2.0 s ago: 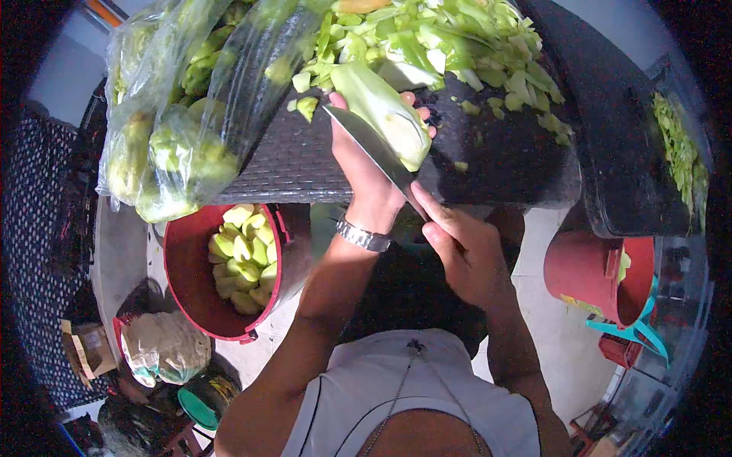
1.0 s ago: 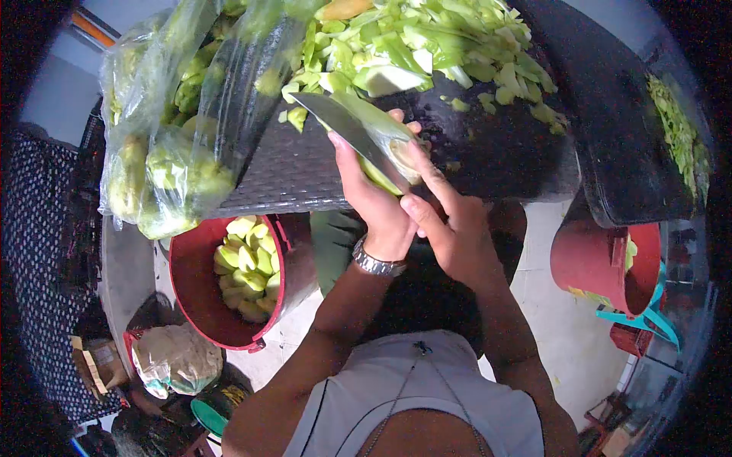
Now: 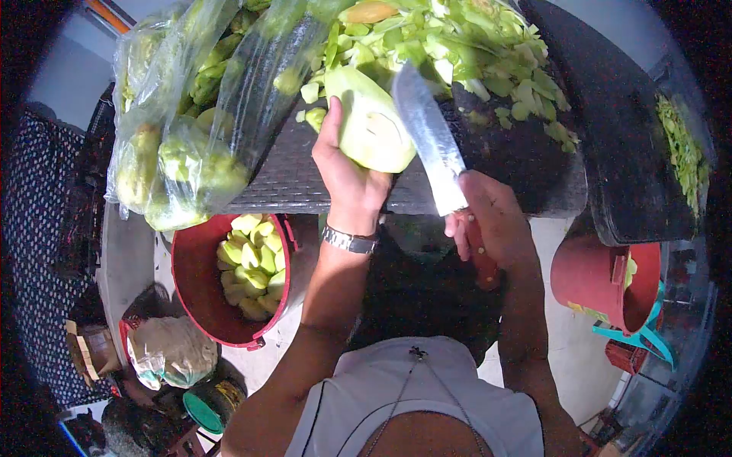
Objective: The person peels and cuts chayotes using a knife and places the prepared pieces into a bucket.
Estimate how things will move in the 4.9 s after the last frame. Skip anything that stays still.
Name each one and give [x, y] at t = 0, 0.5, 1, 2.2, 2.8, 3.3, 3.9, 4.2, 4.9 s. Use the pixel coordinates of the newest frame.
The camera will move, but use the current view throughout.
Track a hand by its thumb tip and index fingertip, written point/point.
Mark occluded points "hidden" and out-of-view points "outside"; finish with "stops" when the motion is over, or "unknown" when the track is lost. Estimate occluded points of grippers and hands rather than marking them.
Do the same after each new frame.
kitchen knife with red-brown handle: [440, 154] [447, 167] [439, 176] [433, 145] [501, 47] [499, 109] [540, 117] [578, 112] [439, 133]
peeled pale chayote half: [371, 121] [379, 123] [398, 128] [393, 126] [295, 186] [270, 278] stops
left hand: [325, 101]/[360, 83] [337, 101]/[366, 87] [369, 105]/[412, 101] [331, 109]/[389, 87] [271, 204]/[304, 167] [185, 207]/[186, 187] [245, 78]/[243, 68] [242, 75]/[242, 60] [438, 160]/[435, 114]
right hand: [465, 174]/[444, 193] [462, 190]/[451, 210] [447, 186]/[434, 209] [447, 144]/[440, 180] [518, 82]/[530, 74] [510, 132]/[516, 136] [537, 147]/[538, 155] [561, 150]/[562, 149] [465, 184]/[502, 164]

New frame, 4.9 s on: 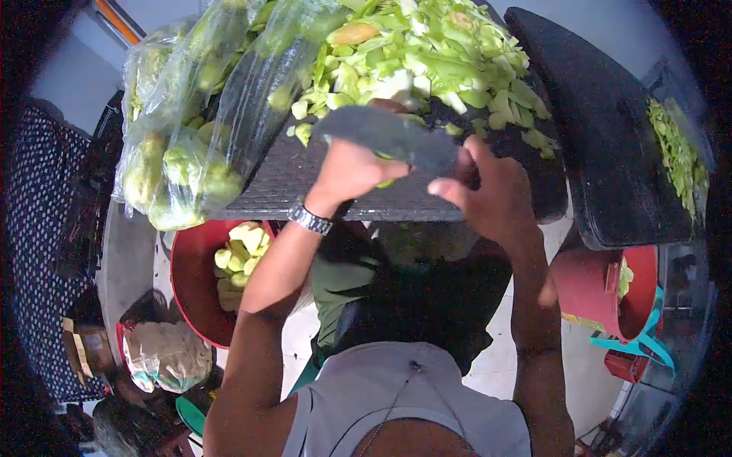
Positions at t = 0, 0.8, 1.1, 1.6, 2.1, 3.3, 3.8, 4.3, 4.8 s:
kitchen knife with red-brown handle: [406, 142] [372, 167] [459, 80] [446, 91] [374, 188] [383, 172] [395, 134] [426, 73] [390, 63]
whole green chayote: [387, 167] [404, 149] [370, 142] [363, 139] [377, 140] [390, 153] [376, 139] [375, 129] [407, 155]
left hand: [408, 167]/[404, 125] [416, 167]/[410, 140] [392, 138]/[385, 119] [340, 110]/[379, 105] [343, 106]/[378, 104] [351, 120]/[387, 119] [341, 105]/[374, 103] [345, 102]/[382, 100] [388, 110]/[423, 125]
right hand: [431, 187]/[468, 168] [409, 191]/[448, 162] [478, 117]/[483, 119] [467, 129]/[472, 143] [397, 221]/[440, 197] [418, 197]/[453, 169] [421, 154]/[450, 123] [443, 112]/[461, 101] [411, 112]/[426, 97]

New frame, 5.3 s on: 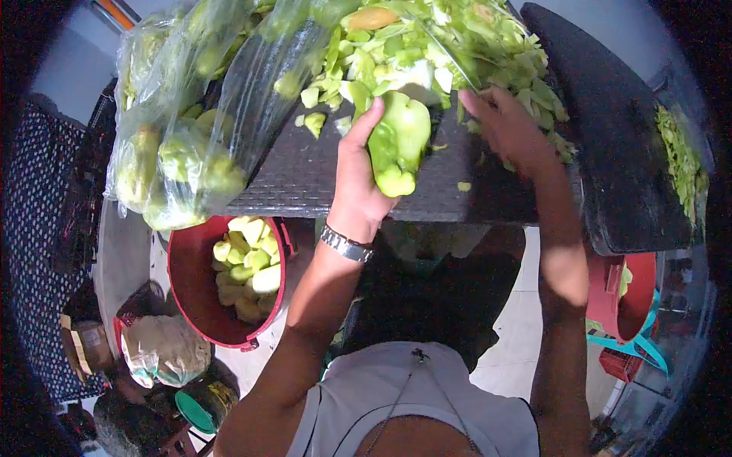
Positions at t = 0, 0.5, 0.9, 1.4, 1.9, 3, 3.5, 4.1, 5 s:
kitchen knife with red-brown handle: [457, 66] [386, 202] [382, 210] [438, 145] [457, 74] [394, 170] [399, 175] [394, 181] [387, 191]
whole green chayote: [399, 142] [403, 141] [414, 144] [398, 143] [424, 148] [413, 138] [433, 150] [395, 149] [415, 132]
left hand: [375, 99]/[400, 100] [367, 91]/[402, 93] [377, 86]/[412, 94] [365, 96]/[398, 95] [396, 95]/[443, 107] [375, 124]/[408, 119] [396, 136]/[427, 135] [365, 122]/[399, 122] [390, 117]/[415, 113]
right hand: [462, 96]/[474, 107] [417, 243]/[458, 200] [420, 244]/[459, 199] [462, 184]/[495, 168] [477, 88]/[478, 131] [431, 209]/[467, 188] [438, 197]/[474, 177] [523, 125]/[514, 108] [426, 214]/[459, 181]

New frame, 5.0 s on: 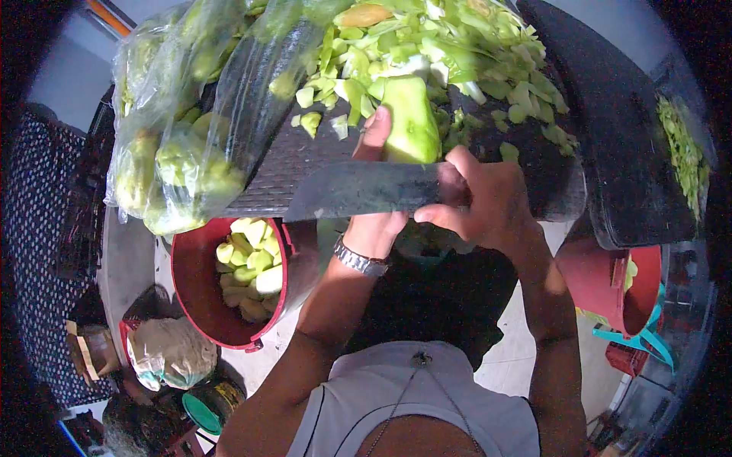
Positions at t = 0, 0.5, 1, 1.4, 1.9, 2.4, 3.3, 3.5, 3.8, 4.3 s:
kitchen knife with red-brown handle: [383, 189] [429, 86] [385, 153] [386, 158] [376, 166] [421, 118] [394, 141] [392, 139] [458, 75] [370, 187]
whole green chayote: [409, 128] [415, 158] [396, 123] [399, 128] [404, 125] [412, 150] [418, 152] [415, 154] [403, 141] [407, 133]
left hand: [383, 114]/[409, 109] [383, 127]/[424, 130] [364, 113]/[395, 109] [359, 116]/[386, 111] [366, 107]/[399, 106] [371, 108]/[408, 106] [384, 121]/[409, 119] [383, 121]/[415, 121] [367, 108]/[402, 103] [375, 102]/[411, 113]
right hand: [423, 211]/[457, 176] [460, 123]/[482, 116] [421, 195]/[458, 166] [430, 184]/[458, 159] [422, 206]/[454, 173] [450, 164]/[479, 149] [444, 176]/[469, 148] [446, 171]/[468, 141] [478, 102]/[494, 116] [411, 221]/[443, 175]

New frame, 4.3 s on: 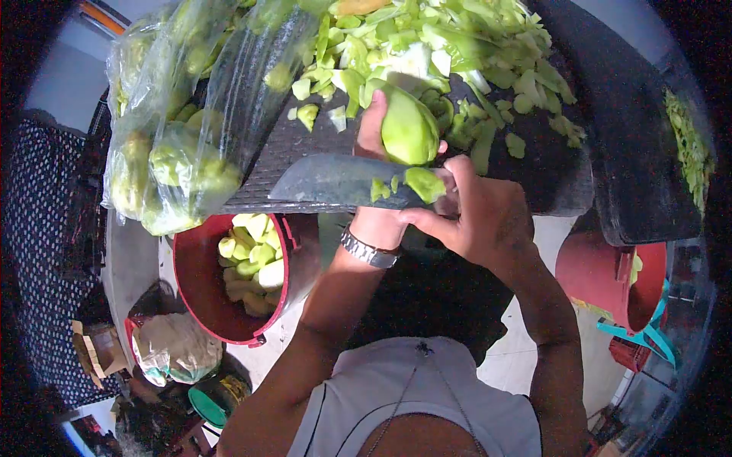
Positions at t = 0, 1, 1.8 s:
kitchen knife with red-brown handle: [368, 183] [372, 162] [404, 112]
whole green chayote: [407, 126] [412, 119] [408, 148]
left hand: [372, 93]/[411, 103] [383, 93]/[419, 93] [368, 118]/[410, 110]
right hand: [412, 218]/[446, 169] [423, 200]/[456, 164] [448, 160]/[484, 128]

